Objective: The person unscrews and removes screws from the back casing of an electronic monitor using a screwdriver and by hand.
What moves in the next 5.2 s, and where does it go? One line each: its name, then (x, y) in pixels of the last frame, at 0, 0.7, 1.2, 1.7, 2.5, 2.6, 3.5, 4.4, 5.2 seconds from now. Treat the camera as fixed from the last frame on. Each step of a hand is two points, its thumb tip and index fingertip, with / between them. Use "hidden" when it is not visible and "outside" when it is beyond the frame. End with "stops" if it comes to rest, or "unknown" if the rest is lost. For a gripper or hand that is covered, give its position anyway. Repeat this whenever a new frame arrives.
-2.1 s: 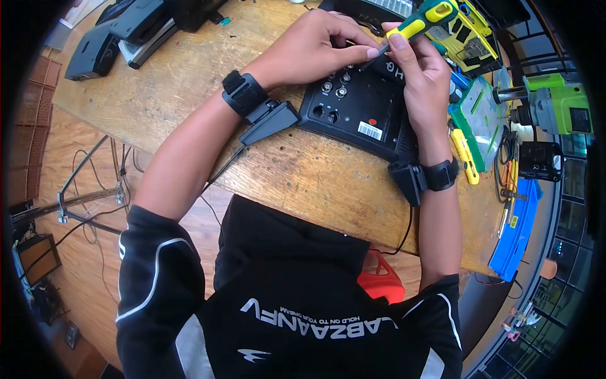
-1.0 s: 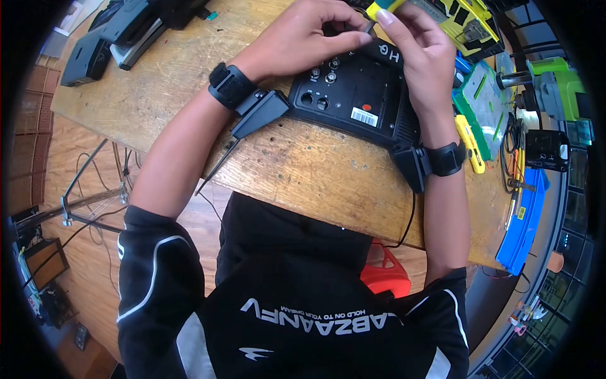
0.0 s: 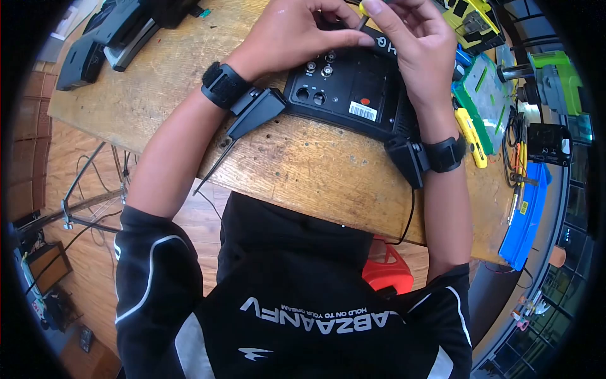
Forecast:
green and yellow screwdriver: (365, 8) (371, 6) (377, 1) (379, 1) (399, 10) (402, 8) (449, 64) (453, 74) (449, 76)
small silver screw: hidden hidden hidden hidden hidden hidden (284, 5) (396, 124) (397, 123)
left hand: (360, 37)/(352, 34) (359, 33)/(359, 26) (356, 37)/(351, 25) (354, 36)/(352, 22) (347, 12)/(353, 4) outside (278, 2)/outside (381, 118)/(396, 113) (388, 126)/(400, 115)
right hand: (378, 6)/outside (379, 2)/outside (378, 2)/outside (373, 5)/outside (376, 2)/outside outside (444, 52)/(436, 45) (462, 64)/(441, 70) (465, 66)/(442, 75)

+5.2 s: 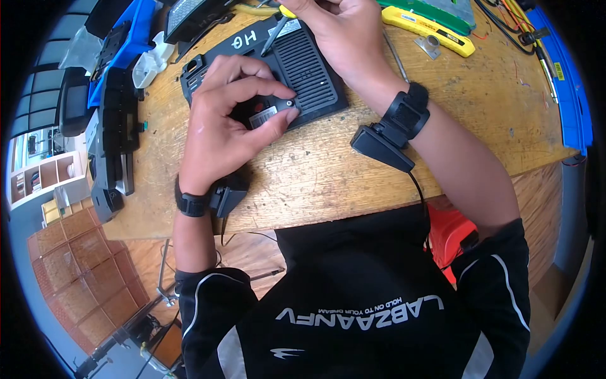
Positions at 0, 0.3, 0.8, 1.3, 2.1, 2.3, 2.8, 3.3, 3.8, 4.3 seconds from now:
green and yellow screwdriver: (288, 10) (293, 10) (297, 25) (275, 36) (264, 72) (261, 74) (243, 57) (234, 62) (239, 65) (238, 65)
small silver screw: (290, 103) (295, 102) (292, 100) (283, 106) (278, 110) (278, 111) hidden hidden hidden hidden
left hand: (284, 113)/(285, 95) (284, 111)/(281, 94) (281, 112)/(278, 95) (272, 99)/(275, 85) (277, 98)/(275, 86) (277, 96)/(274, 84) (278, 102)/(263, 88) (274, 103)/(260, 85) stops
right hand: outside/(290, 14) outside/(290, 10) outside/(278, 13) (240, 44)/(243, 27) (234, 60)/(238, 43) (229, 59)/(235, 45) (230, 90)/(243, 64) (236, 91)/(239, 53) (227, 100)/(238, 56) (231, 91)/(238, 51)

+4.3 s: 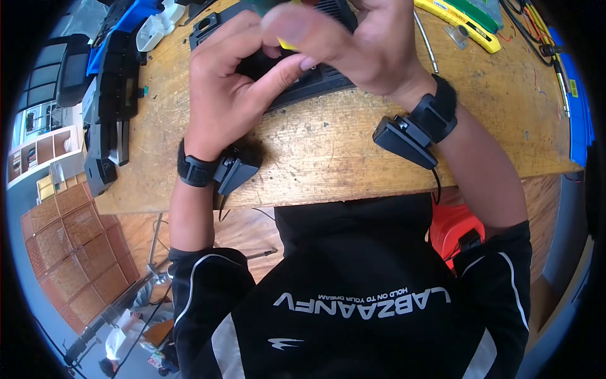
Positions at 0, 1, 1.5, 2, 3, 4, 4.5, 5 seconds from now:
green and yellow screwdriver: (276, 9) (273, 7) (314, 67) (322, 72) (281, 7) outside outside outside
left hand: (294, 67)/(287, 41) (305, 62)/(289, 46) (279, 57)/(272, 38) (278, 55)/(274, 39) (300, 61)/(286, 48) (176, 51)/(173, 49) (166, 40)/(170, 46) (193, 68)/(199, 61)
right hand: (266, 34)/outside (269, 28)/outside (268, 36)/outside (266, 38)/outside (274, 24)/outside outside outside outside

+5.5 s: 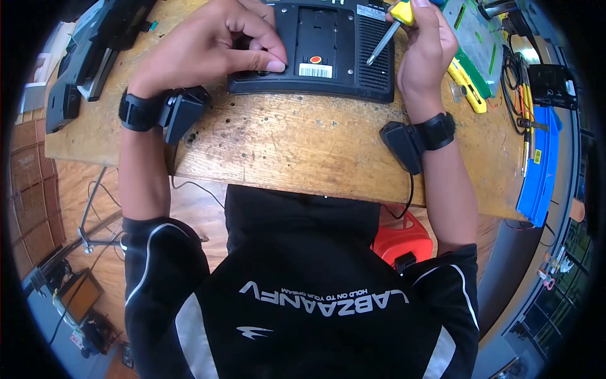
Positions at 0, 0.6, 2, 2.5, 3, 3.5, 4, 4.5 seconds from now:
green and yellow screwdriver: (404, 11) (406, 9) (327, 20) (309, 10) (306, 10) (310, 15) stops
left hand: (278, 69)/(281, 59) (271, 72)/(276, 61) (288, 66)/(291, 47) (279, 59)/(282, 50) (280, 68)/(276, 54) (280, 62)/(283, 50) (278, 64)/(283, 49) (276, 62)/(275, 51)
right hand: (422, 1)/(401, 9) outside/(399, 9) (304, 41)/(320, 14) (298, 46)/(301, 16) (285, 51)/(298, 19) unknown

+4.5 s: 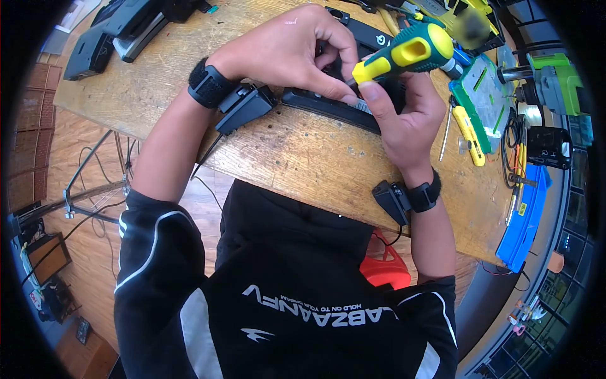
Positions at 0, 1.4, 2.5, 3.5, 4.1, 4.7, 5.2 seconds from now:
green and yellow screwdriver: (381, 64) (370, 55) (376, 65) (469, 64) (450, 56) (441, 54) (445, 56)
small silver screw: hidden hidden hidden hidden (304, 5) outside outside
left hand: (343, 91)/(344, 81) (343, 88)/(338, 83) (348, 90)/(348, 78) (289, 1)/outside (300, 8)/(294, 7) outside outside
right hand: (356, 90)/(372, 69) (357, 89)/(366, 61) (366, 87)/(368, 62) (464, 61)/(455, 55) (446, 55)/(432, 48) (435, 54)/(422, 53) (442, 55)/(425, 54)

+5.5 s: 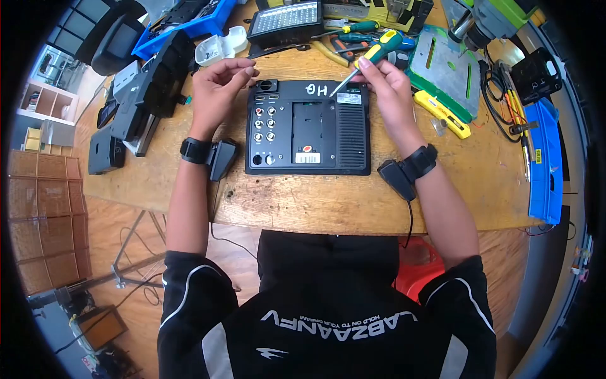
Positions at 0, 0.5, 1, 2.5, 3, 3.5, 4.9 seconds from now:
small silver screw: (255, 66) (262, 71) (265, 71) hidden hidden hidden (337, 105)
left hand: (248, 69)/(252, 62) (255, 76)/(259, 66) (260, 75)/(263, 66) (330, 112)/(327, 105) (331, 113)/(331, 105) (336, 110)/(330, 103) (333, 109)/(330, 99)

